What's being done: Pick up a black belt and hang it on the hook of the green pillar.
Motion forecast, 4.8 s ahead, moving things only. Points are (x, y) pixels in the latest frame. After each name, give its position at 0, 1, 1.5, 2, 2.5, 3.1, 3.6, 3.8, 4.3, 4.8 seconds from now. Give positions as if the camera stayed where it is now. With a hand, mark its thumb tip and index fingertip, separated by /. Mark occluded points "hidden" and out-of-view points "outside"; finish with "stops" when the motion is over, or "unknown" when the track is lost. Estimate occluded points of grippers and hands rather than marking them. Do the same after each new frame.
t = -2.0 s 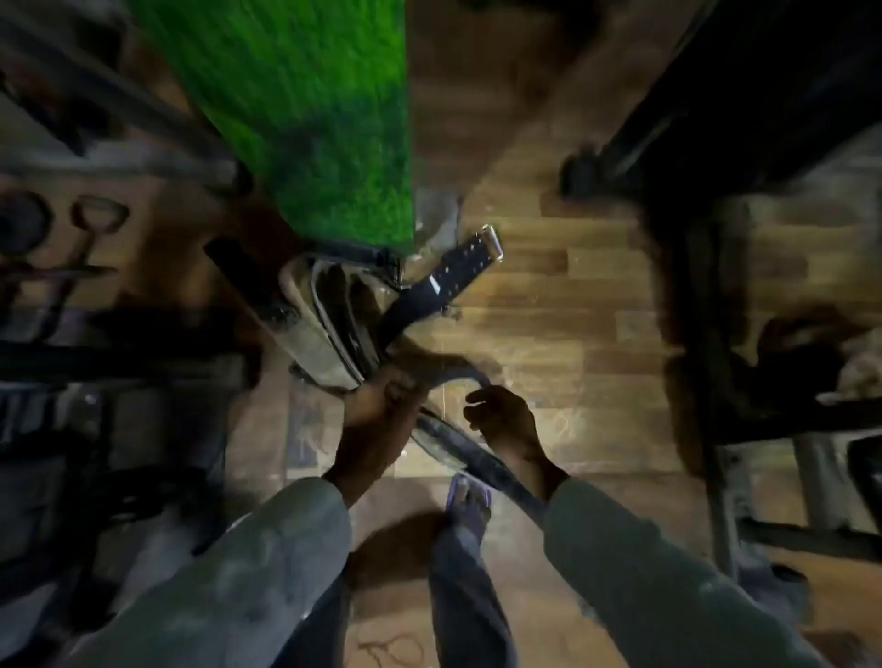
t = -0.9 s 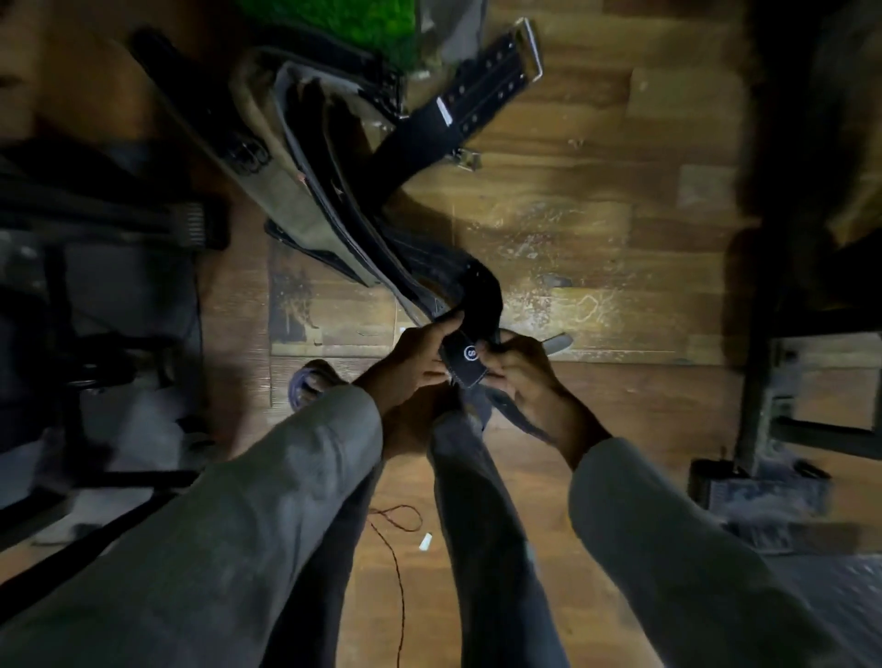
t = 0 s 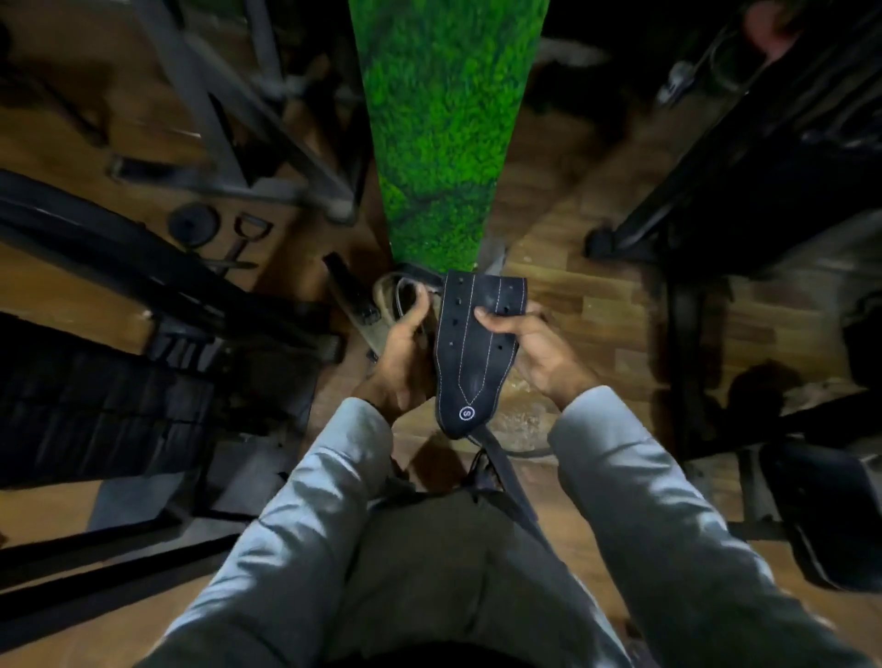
wide black USI belt: (480, 324) (418, 305) (429, 300) (420, 338) (413, 318) (428, 316) (489, 203) (555, 66) outside outside
left hand: (427, 288)/(476, 317) (423, 331)/(432, 305) (398, 291)/(414, 256) (422, 273)/(422, 266) (366, 208)/(383, 208) (389, 180)/(404, 174) outside unknown
right hand: (471, 323)/(468, 309) (460, 247)/(427, 287) (448, 243)/(414, 267) (428, 259)/(402, 278) (423, 287)/(429, 266) (457, 146)/(461, 143) outside unknown

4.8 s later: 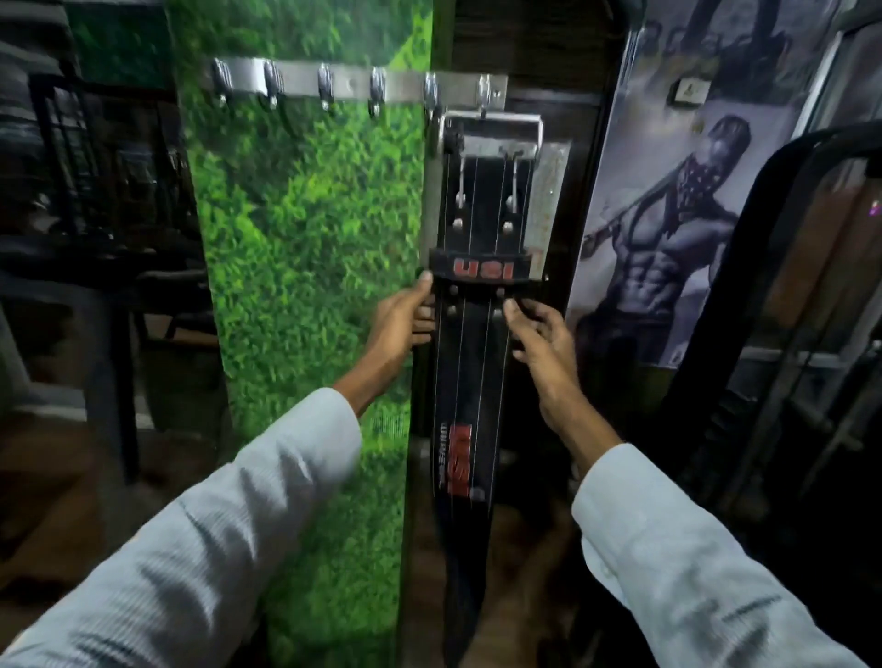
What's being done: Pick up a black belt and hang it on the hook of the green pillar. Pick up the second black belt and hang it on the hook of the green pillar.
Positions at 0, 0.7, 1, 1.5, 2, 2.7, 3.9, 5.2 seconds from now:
wide black USI belt: (466, 434) (319, 516) stops
left hand: (429, 277)/(442, 303) outside outside outside outside outside (136, 648)/(132, 653) (89, 590)/(94, 572)
right hand: (506, 310)/(518, 305) outside outside outside outside outside outside (122, 595)/(118, 585)

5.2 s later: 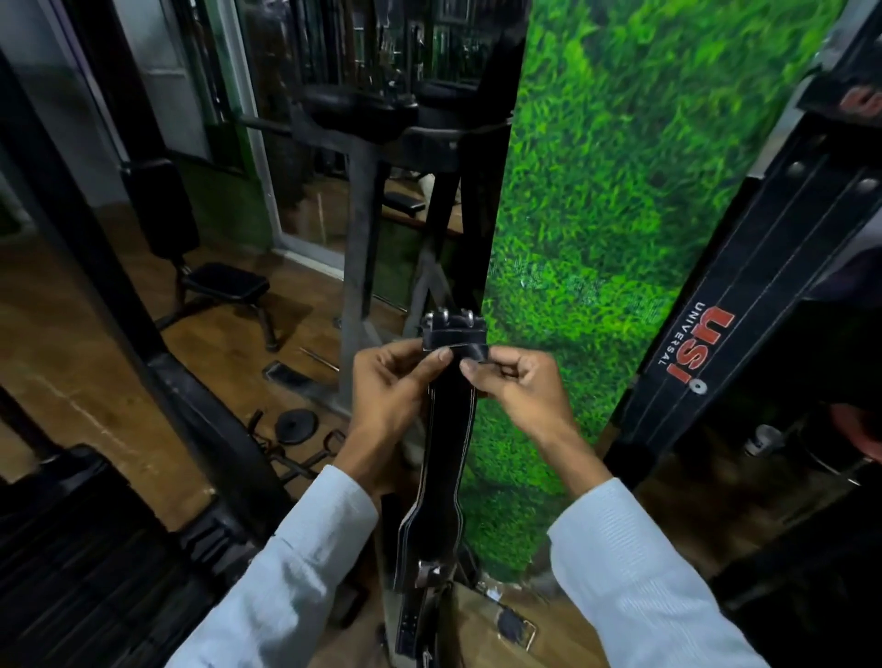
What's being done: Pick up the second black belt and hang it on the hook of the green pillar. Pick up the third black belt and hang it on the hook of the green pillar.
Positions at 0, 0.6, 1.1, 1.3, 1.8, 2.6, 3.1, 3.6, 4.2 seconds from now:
black Xtenstar belt with white stitching: (431, 537) (441, 521) (462, 495) (482, 486) (531, 414) (666, 366) (643, 365) (631, 381) (553, 529)
left hand: (445, 358)/(447, 348) (491, 349)/(498, 331) (534, 314)/(541, 295) (518, 280)/(515, 248) (715, 5)/(705, 43) outside (732, 125)/(721, 174) (591, 363)/(600, 395) outside
right hand: (464, 370)/(460, 362) (566, 248)/(501, 299) (585, 246)/(572, 262) (613, 227)/(607, 232) (717, 100)/(682, 123) outside (764, 211)/(777, 190) (625, 412)/(636, 433) outside

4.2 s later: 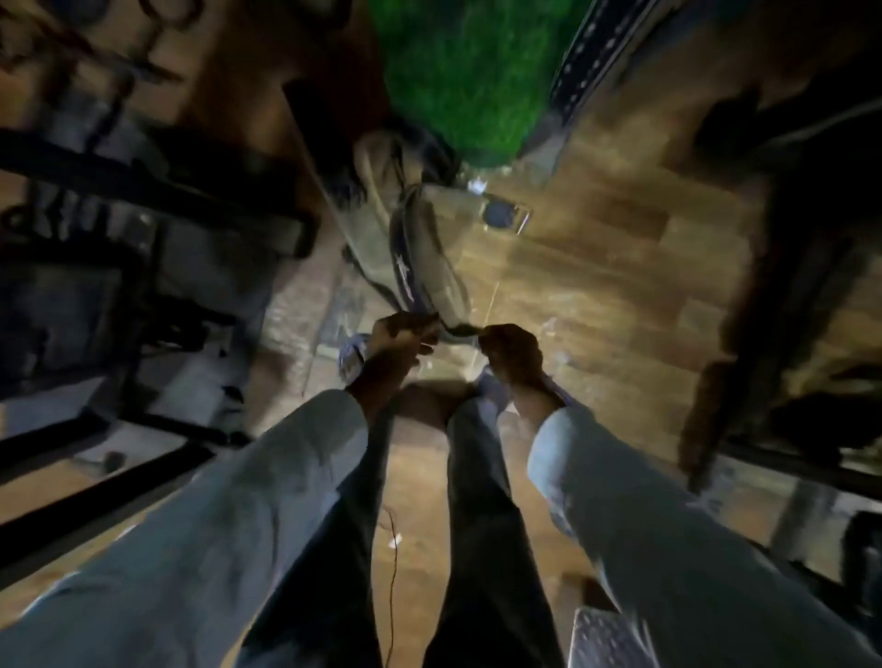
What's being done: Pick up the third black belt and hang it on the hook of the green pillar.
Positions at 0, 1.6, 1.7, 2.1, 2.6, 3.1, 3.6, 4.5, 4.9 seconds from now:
worn black Xtenstar belt: (411, 262) hidden (364, 284) (334, 382) hidden hidden hidden hidden hidden

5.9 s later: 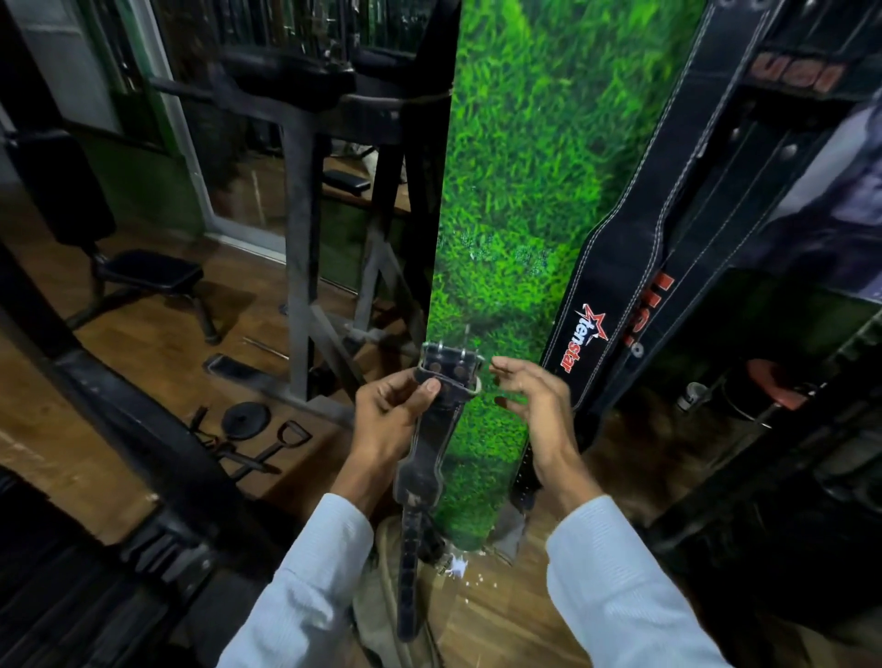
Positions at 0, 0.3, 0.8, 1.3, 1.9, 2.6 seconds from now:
worn black Xtenstar belt: (419, 482) (406, 517) (397, 496) (439, 478) (551, 339) (583, 232)
left hand: (432, 388)/(440, 378) (433, 389)/(443, 376) (437, 390)/(447, 370) (436, 332)/(430, 305) outside outside
right hand: (502, 382)/(487, 364) (546, 308)/(482, 354) (483, 315)/(464, 359) (508, 281)/(504, 283) outside outside

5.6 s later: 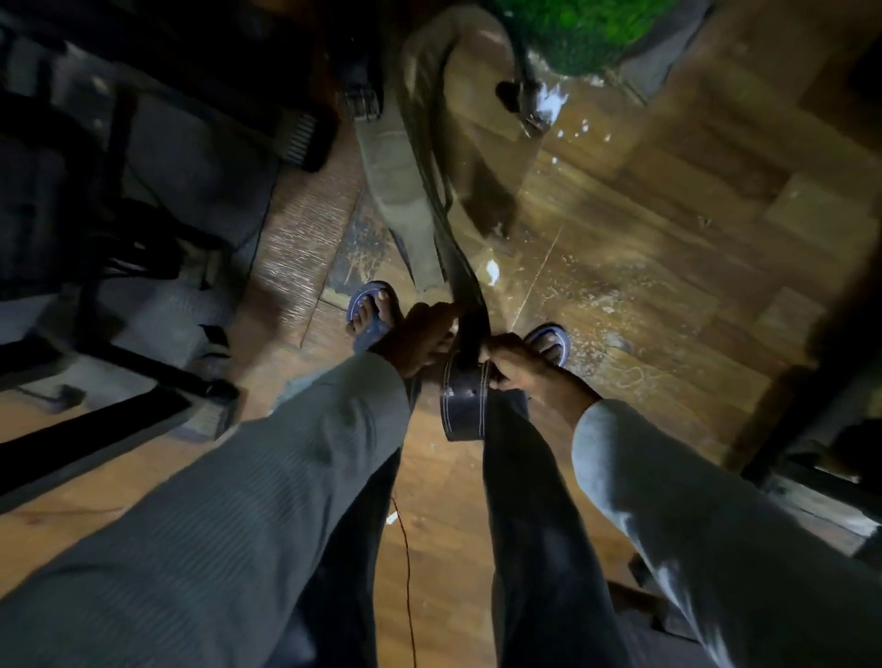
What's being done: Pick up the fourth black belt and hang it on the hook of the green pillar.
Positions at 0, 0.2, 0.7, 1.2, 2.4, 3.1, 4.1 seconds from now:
black Iron Blast belt: (438, 220) (426, 218) (346, 195) hidden hidden hidden hidden
left hand: (466, 308)/(459, 329) (437, 326)/(431, 332) (398, 338)/(415, 230) unknown
right hand: (485, 357)/(485, 363) (452, 368)/(446, 379) unknown

